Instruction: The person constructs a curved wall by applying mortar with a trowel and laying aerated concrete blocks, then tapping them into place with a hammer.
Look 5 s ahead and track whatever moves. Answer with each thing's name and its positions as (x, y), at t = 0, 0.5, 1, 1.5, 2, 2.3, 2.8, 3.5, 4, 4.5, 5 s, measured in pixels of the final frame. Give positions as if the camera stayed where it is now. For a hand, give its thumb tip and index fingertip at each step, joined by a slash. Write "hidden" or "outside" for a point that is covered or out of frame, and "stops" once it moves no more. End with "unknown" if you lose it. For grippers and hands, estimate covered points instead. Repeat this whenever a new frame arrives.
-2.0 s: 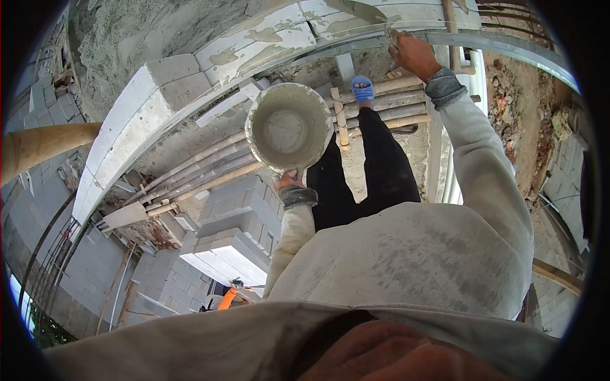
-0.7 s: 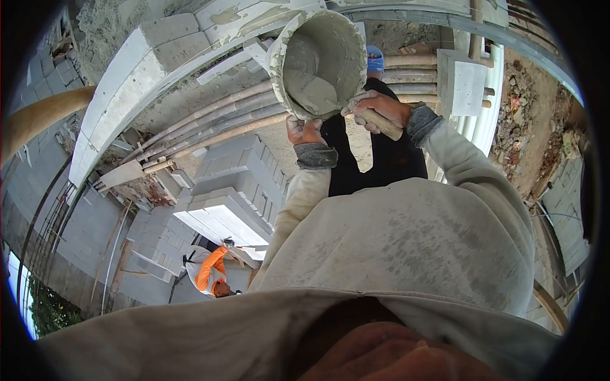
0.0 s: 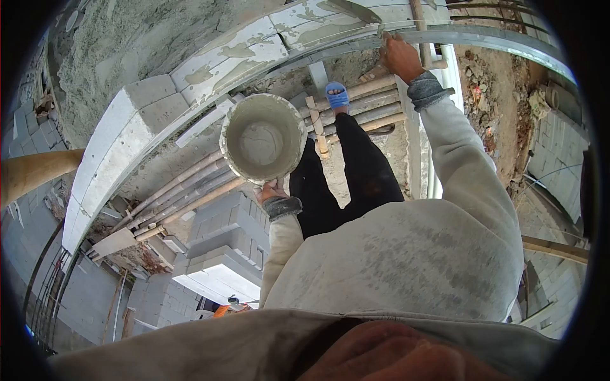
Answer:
mortar-coated bucket: (263, 138) (264, 141) (261, 152) (270, 184) (270, 213) (227, 236) (211, 227) (253, 251) (239, 240) (197, 250) (162, 298)
wooden-handled trowel: (375, 22) (324, 30) (314, 28) (314, 137) (325, 221) (296, 290) (246, 290) (177, 139) (224, 188) (217, 271) (156, 258)
left hand: (272, 182)/(257, 176) (269, 184)/(254, 176) (273, 195)/(258, 190) (289, 225)/(276, 223) (306, 264)/(286, 264) (295, 273)/(262, 271) (251, 250)/(241, 242) (279, 274)/(272, 270) (264, 266)/(258, 260) (241, 286)/(226, 285) (238, 317)/(225, 325)
right hand: (384, 49)/(386, 35) (335, 53)/(333, 34) (327, 58)/(325, 38) (355, 147)/(341, 132) (326, 225)/(337, 212) (297, 286)/(307, 282) (270, 292)/(269, 285) (172, 178)/(178, 153) (242, 219)/(236, 195) (258, 261)/(245, 258) (227, 261)/(195, 235)

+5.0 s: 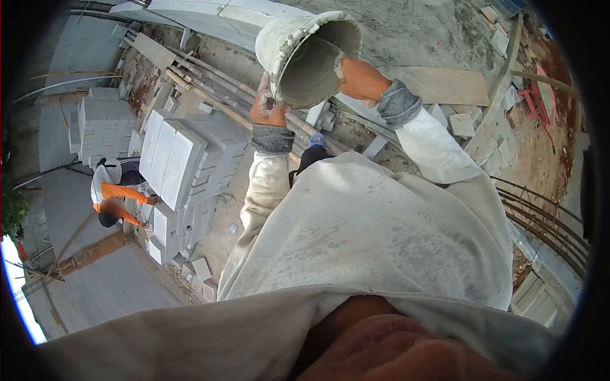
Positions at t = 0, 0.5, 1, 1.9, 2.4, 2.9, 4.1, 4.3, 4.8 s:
mortar-coated bucket: (308, 58) (305, 57) (268, 92) (260, 111) (258, 117) (259, 119) (259, 131) (291, 126) (337, 107)
wooden-handled trowel: (335, 57) (321, 88) (339, 105) (336, 53) (335, 67) (331, 64) (313, 120) (327, 122) (340, 144)
left hand: (282, 104)/(279, 96) (277, 99)/(273, 87) (250, 118)/(244, 110) (240, 131)/(239, 125) (238, 138)/(237, 133) (238, 138)/(238, 134) (240, 151)/(236, 143) (266, 144)/(263, 132) (307, 145)/(301, 126)
right hand: (344, 83)/(345, 72) (338, 102)/(328, 101) (342, 118)/(337, 118) (319, 62)/(331, 59) (335, 75)/(336, 78) (310, 76)/(321, 73) (311, 140)/(314, 133) (326, 143)/(327, 141) (349, 142)/(344, 151)

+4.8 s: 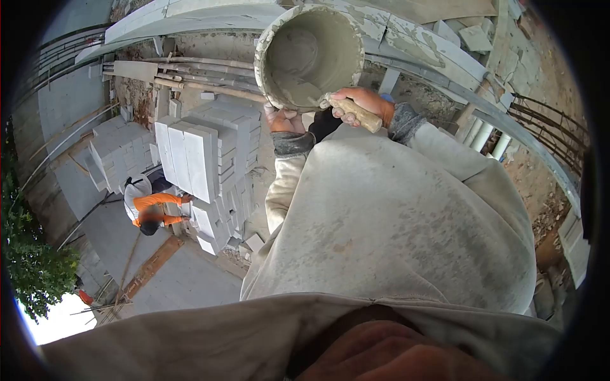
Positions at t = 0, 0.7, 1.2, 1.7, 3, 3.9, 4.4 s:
mortar-coated bucket: (309, 57) (274, 61) (176, 44) (180, 7) (236, 17) (221, 114) (223, 124)
wooden-handled trowel: (324, 101) (246, 52) (215, 0) (220, 7) (331, 36) (408, 18) (346, 2)
left hand: (290, 112)/(276, 94) (238, 83)/(233, 76) (172, 72)/(166, 58) (149, 45)/(146, 37) (161, 79)/(151, 69) (208, 141)/(208, 142) (213, 152)/(214, 154)
right hand: (333, 95)/(332, 107) (302, 41)/(271, 35) (252, 22)/(247, 15) (260, 27)/(246, 5) (371, 47)/(352, 50) (420, 38)/(425, 25) (358, 18)/(362, 8)

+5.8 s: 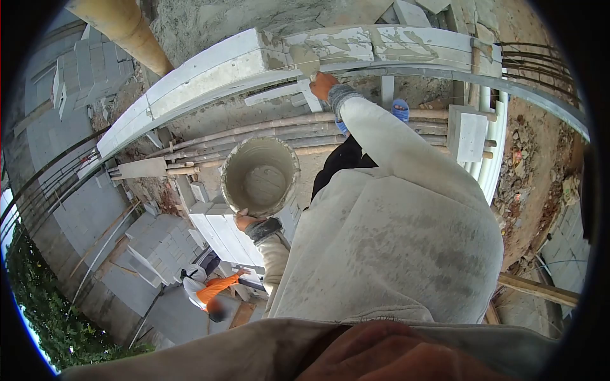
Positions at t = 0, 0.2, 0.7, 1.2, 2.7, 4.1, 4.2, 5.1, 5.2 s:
mortar-coated bucket: (260, 176) (261, 171) (264, 168) (255, 154) (210, 145) (270, 162) (272, 158) (231, 170) (223, 178)
wooden-handled trowel: (309, 67) (336, 59) (371, 59) (355, 102) (196, 202) (388, 54) (389, 57) (240, 135) (236, 125)
left hand: (243, 209)/(244, 209) (243, 205)/(244, 205) (245, 200)/(245, 201) (242, 191)/(238, 188) (246, 199)/(237, 173) (264, 200)/(265, 192) (265, 197)/(264, 189) (234, 206)/(229, 201) (223, 216)/(201, 202)
right hand: (312, 84)/(317, 80) (333, 81)/(340, 73) (370, 82)/(376, 72) (373, 127)/(369, 107) (214, 189)/(207, 207) (391, 81)/(393, 62) (392, 79)/(395, 61) (307, 140)/(272, 129) (290, 136)/(268, 123)

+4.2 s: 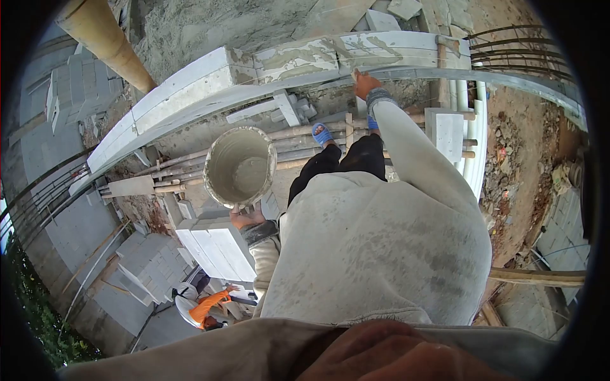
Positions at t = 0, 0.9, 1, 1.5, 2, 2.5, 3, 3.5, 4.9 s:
mortar-coated bucket: (240, 167) (196, 174) (189, 181) (180, 163) (186, 149) (174, 163) (156, 155) (149, 151) (165, 158)
wooden-handled trowel: (350, 63) (196, 138) (193, 130) (187, 216) (206, 158) (158, 148) (137, 146) (167, 122) (206, 175)
left hand: (234, 203)/(235, 197) (201, 208)/(196, 203) (191, 217)/(172, 205) (189, 216)/(170, 196) (180, 198)/(171, 187) (164, 206)/(145, 180) (157, 213)/(136, 190) (148, 212)/(130, 192) (169, 218)/(153, 198)
right hand: (355, 84)/(357, 66) (251, 138)/(221, 131) (237, 136)/(218, 126) (199, 200)/(199, 210) (258, 161)/(230, 153) (216, 127)/(185, 132) (210, 165)/(188, 158) (242, 142)/(206, 129) (239, 163)/(225, 166)

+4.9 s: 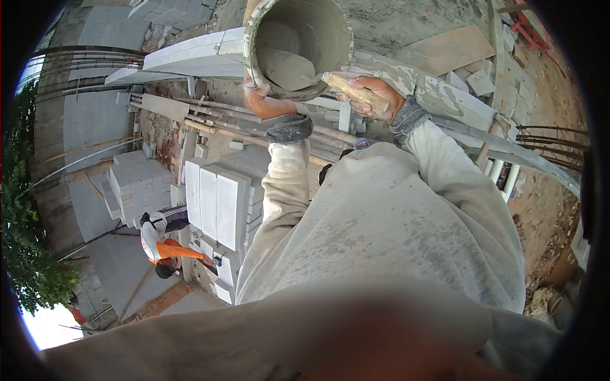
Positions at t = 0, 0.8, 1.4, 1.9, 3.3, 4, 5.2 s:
mortar-coated bucket: (297, 46) (257, 173) (259, 170) (262, 171) (276, 169) (264, 141) (270, 82)
wooden-handled trowel: (317, 77) (354, 69) (336, 64) (333, 66) (345, 85) (326, 113) (308, 109)
left hand: (262, 88)/(256, 68) (236, 184)/(238, 184) (234, 190)/(237, 189) (237, 191)/(240, 190) (257, 189)/(259, 186) (243, 162)/(245, 164) (220, 121)/(210, 105)
right hand: (354, 81)/(331, 84) (335, 79)/(341, 76) (311, 83)/(330, 72) (308, 80)/(328, 72) (328, 92)/(334, 94) (338, 127)/(337, 115) (328, 92)/(316, 112)

